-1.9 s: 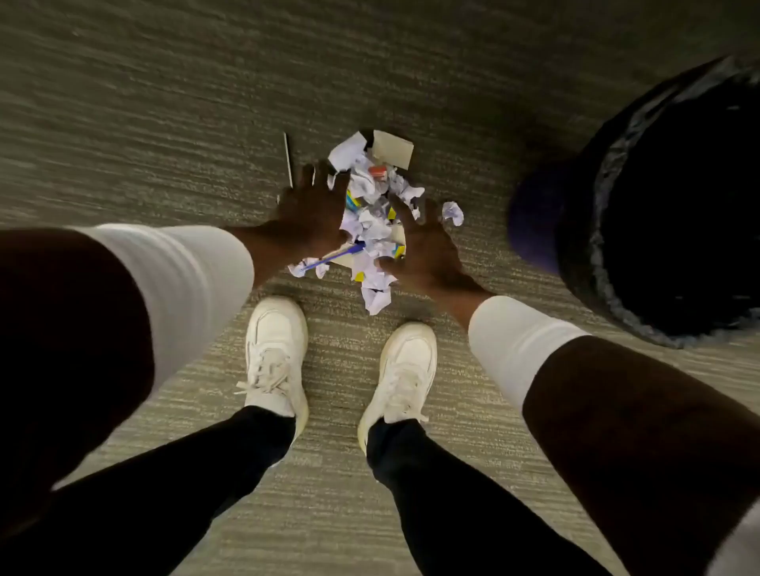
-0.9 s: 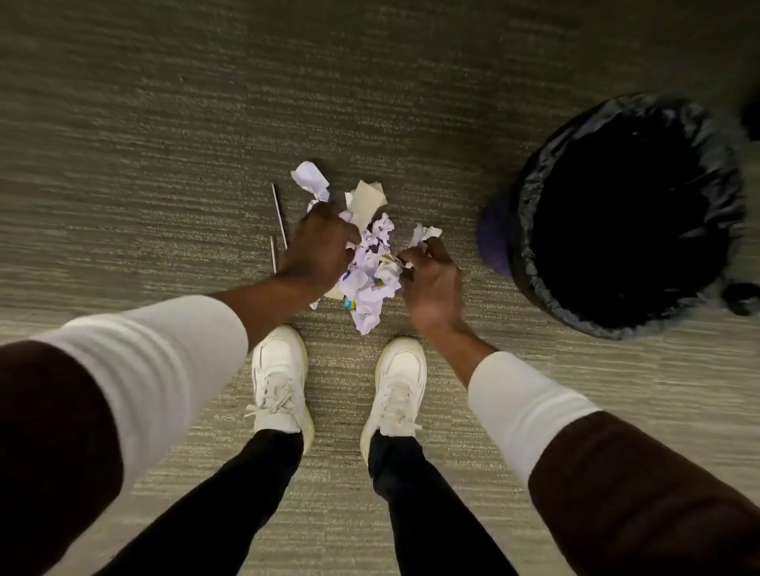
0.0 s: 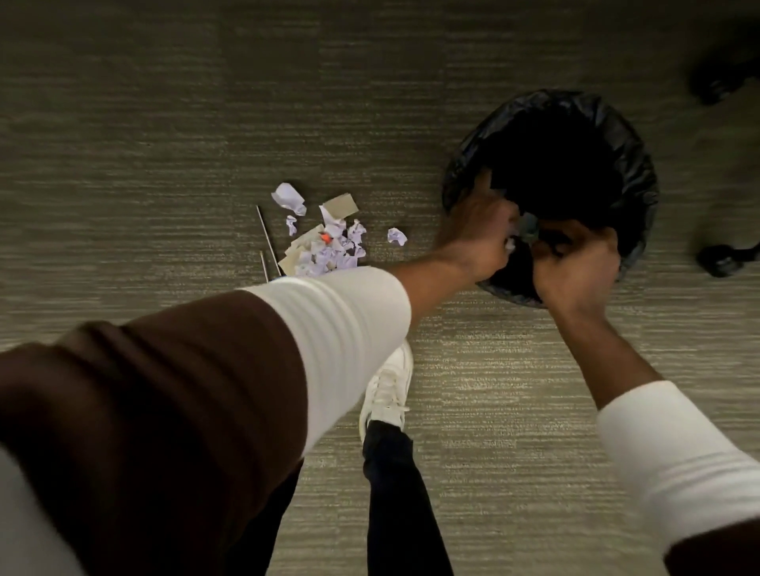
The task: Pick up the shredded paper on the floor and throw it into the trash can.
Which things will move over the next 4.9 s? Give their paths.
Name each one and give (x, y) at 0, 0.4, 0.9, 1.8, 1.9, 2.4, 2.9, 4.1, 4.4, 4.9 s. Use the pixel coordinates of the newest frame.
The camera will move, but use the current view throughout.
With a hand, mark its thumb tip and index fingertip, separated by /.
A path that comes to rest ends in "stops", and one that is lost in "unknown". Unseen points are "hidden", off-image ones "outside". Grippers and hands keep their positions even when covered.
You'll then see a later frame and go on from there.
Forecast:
bunch of crumpled paper scraps: (313, 253) (313, 253) (319, 265) (320, 265) (315, 264) (386, 246) (543, 225) hidden hidden hidden
bunch of crumpled paper scraps: (341, 226) (341, 226) (341, 226) (341, 226) (341, 226) (341, 226) (341, 226) (341, 226) (326, 222) (320, 248)
left hand: (500, 248)/(507, 226) (373, 246)/(375, 246) (302, 274)/(291, 252) (295, 267)/(295, 249) (292, 265)/(287, 248) (372, 255)/(356, 236) (526, 241)/(518, 206) (286, 254)/(281, 239) (295, 247)/(288, 194) (288, 246)/(296, 234)
right hand: (543, 243)/(548, 225) (415, 274)/(417, 264) (341, 314)/(349, 266) (355, 296)/(350, 281) (355, 298)/(352, 284) (397, 275)/(408, 269) (536, 240)/(565, 239) (320, 263)/(348, 218) (314, 249)/(329, 202) (337, 252)/(328, 235)

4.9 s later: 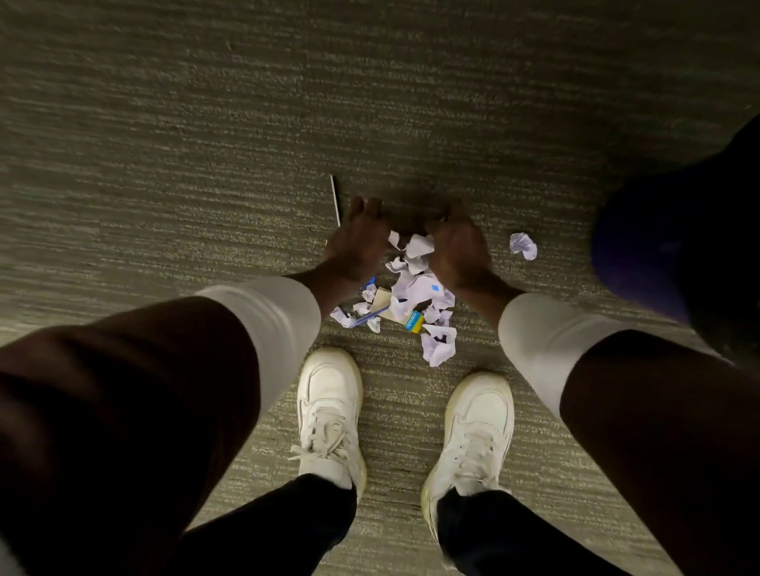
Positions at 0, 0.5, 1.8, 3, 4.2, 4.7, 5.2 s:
bunch of crumpled paper scraps: (411, 247) (501, 257) outside outside outside hidden hidden
bunch of crumpled paper scraps: (425, 303) (425, 303) (425, 303) (428, 305) (686, 330) outside outside
left hand: (370, 238)/(382, 223) (466, 269)/(446, 242) (732, 254)/(721, 260) (399, 280)/(414, 265) (682, 333)/(680, 320) outside (556, 318)/(564, 312)
right hand: (435, 257)/(426, 231) (514, 269)/(532, 259) outside (448, 332)/(434, 287) (747, 393)/outside outside (737, 366)/(712, 342)

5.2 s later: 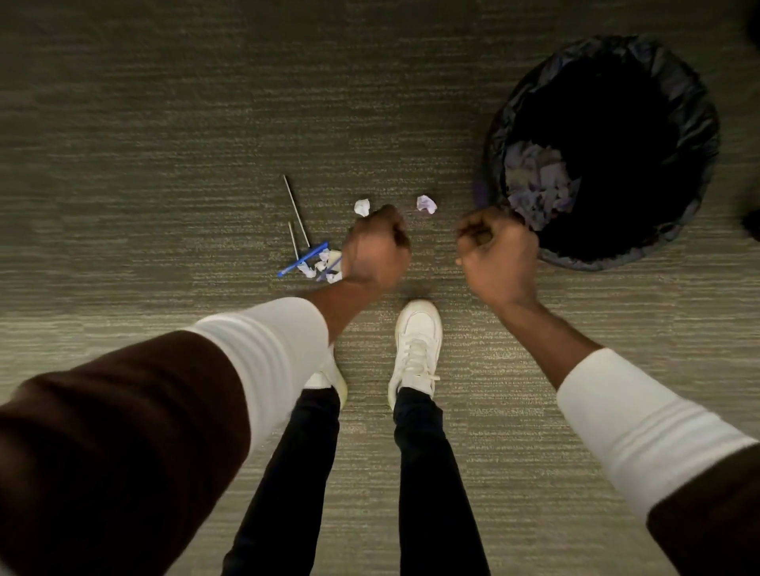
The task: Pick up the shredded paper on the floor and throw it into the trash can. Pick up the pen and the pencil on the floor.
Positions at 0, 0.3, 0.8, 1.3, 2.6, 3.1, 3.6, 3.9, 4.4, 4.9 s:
small white paper scraps: (362, 208) (362, 208) (369, 203) (377, 238) hidden hidden hidden hidden hidden hidden
paper and card scraps: (327, 266) (327, 266) (327, 266) (327, 266) (327, 266) (327, 266) (309, 267) (308, 267) (314, 267) (329, 269)
left hand: (395, 235)/(402, 232) (361, 236)/(346, 222) (377, 225)/(376, 208) (373, 238)/(370, 239) (428, 272)/(436, 268) (303, 297)/(303, 281) (301, 282)/(320, 254) (302, 277)/(322, 252) (303, 272)/(315, 262) (297, 278)/(306, 270)
right hand: (469, 241)/(458, 232) (419, 252)/(423, 232) (413, 223)/(407, 207) (426, 248)/(422, 247) (476, 267)/(472, 258) (345, 298)/(374, 255) (332, 285)/(358, 253) (330, 283)/(346, 249) (335, 278)/(343, 250) (354, 277)/(359, 270)

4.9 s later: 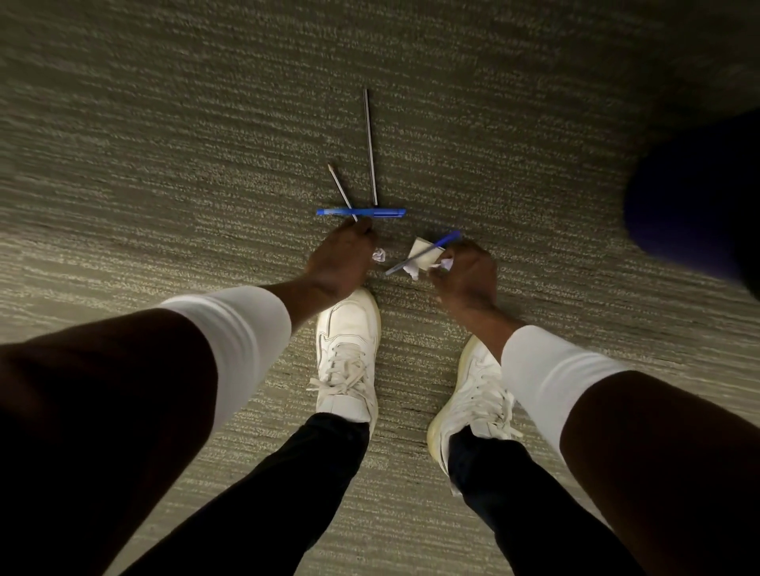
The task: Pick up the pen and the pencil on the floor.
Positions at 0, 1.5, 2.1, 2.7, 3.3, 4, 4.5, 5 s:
paper and card scraps: (425, 257) outside outside hidden hidden hidden hidden hidden
tiny paper scrap: hidden (437, 282) (437, 282) (437, 282) (423, 280) (478, 276) hidden hidden
light blue pen: (361, 213) (361, 213) (361, 213) (361, 213) (373, 213) (402, 192) (411, 211) (421, 231)
pen with dark blue cap: (423, 253) (407, 185) (407, 185) (407, 185) (407, 185) (400, 184) (408, 200) (416, 217)
left hand: (354, 256)/(368, 246) outside outside (427, 301)/(408, 302) (359, 229)/(364, 209) (411, 188)/(389, 195) unknown
right hand: (432, 271)/(440, 264) outside outside (501, 349)/(508, 344) (424, 291)/(420, 261) (478, 283)/(474, 266) unknown

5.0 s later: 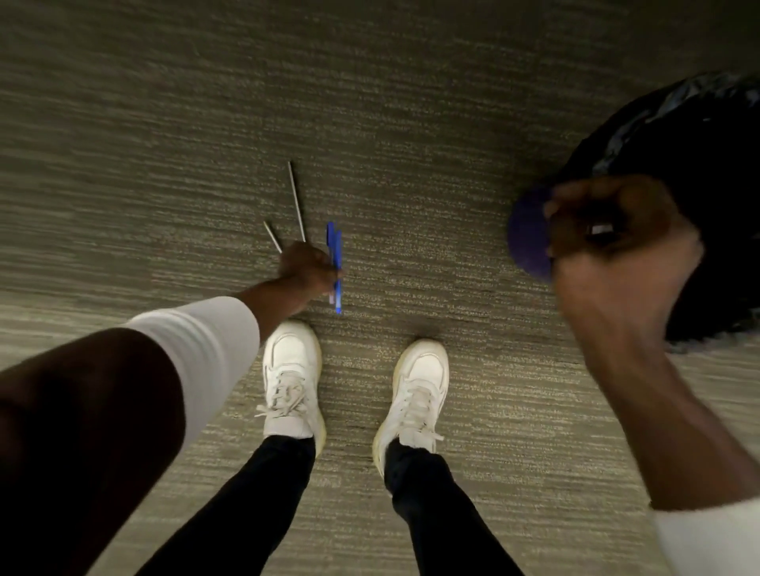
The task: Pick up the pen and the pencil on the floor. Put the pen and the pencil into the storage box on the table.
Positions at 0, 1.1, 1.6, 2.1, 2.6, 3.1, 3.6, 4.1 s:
light blue pen: (338, 272) (249, 279) (252, 287) (239, 296) (243, 295) (179, 309) hidden hidden
pen with dark blue cap: (332, 261) (245, 270) (249, 278) (237, 284) (246, 278) (202, 272) hidden hidden
long dark pencil: (297, 204) (294, 206) (276, 228) (276, 241) (326, 266) (397, 310) hidden hidden
short dark pencil: (274, 239) (274, 239) (274, 249) (274, 249) (316, 295) (375, 335) hidden hidden
left hand: (339, 272)/(335, 271) (263, 281)/(250, 286) (268, 287)/(255, 294) (251, 297)/(240, 303) (263, 298)/(249, 303) (230, 315)/(169, 342) unknown
right hand: (570, 214)/(565, 196) (288, 218)/(304, 189) (281, 247)/(285, 241) (284, 261)/(285, 256) (312, 295)/(323, 296) (359, 346)/(400, 337) unknown

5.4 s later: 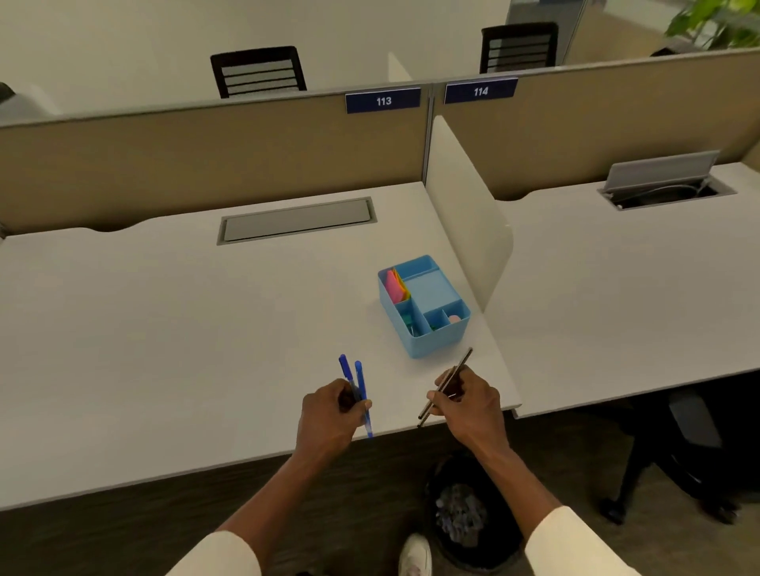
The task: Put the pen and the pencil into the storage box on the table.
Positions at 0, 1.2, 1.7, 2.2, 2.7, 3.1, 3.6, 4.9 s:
light blue pen: (365, 398) (347, 289) (382, 275) (430, 291) (433, 311) (446, 317) hidden (431, 311)
pen with dark blue cap: (353, 386) (339, 281) (375, 270) (424, 287) (428, 308) (442, 318) hidden (427, 308)
long dark pencil: (446, 386) (410, 251) (405, 273) (398, 275) stops
short dark pencil: (437, 394) (407, 253) (403, 275) (396, 267) stops
left hand: (369, 402)/(361, 401) (351, 293)/(344, 292) (389, 279)/(381, 277) (434, 295)/(423, 294) (435, 314)/(423, 307) (429, 330)/(433, 312) (471, 316)/(455, 306) (392, 323)/(376, 327)
right hand: (427, 390)/(439, 382) (404, 255)/(410, 254) (404, 277)/(405, 269) (436, 276)/(439, 263) (442, 286)/(441, 276) stops

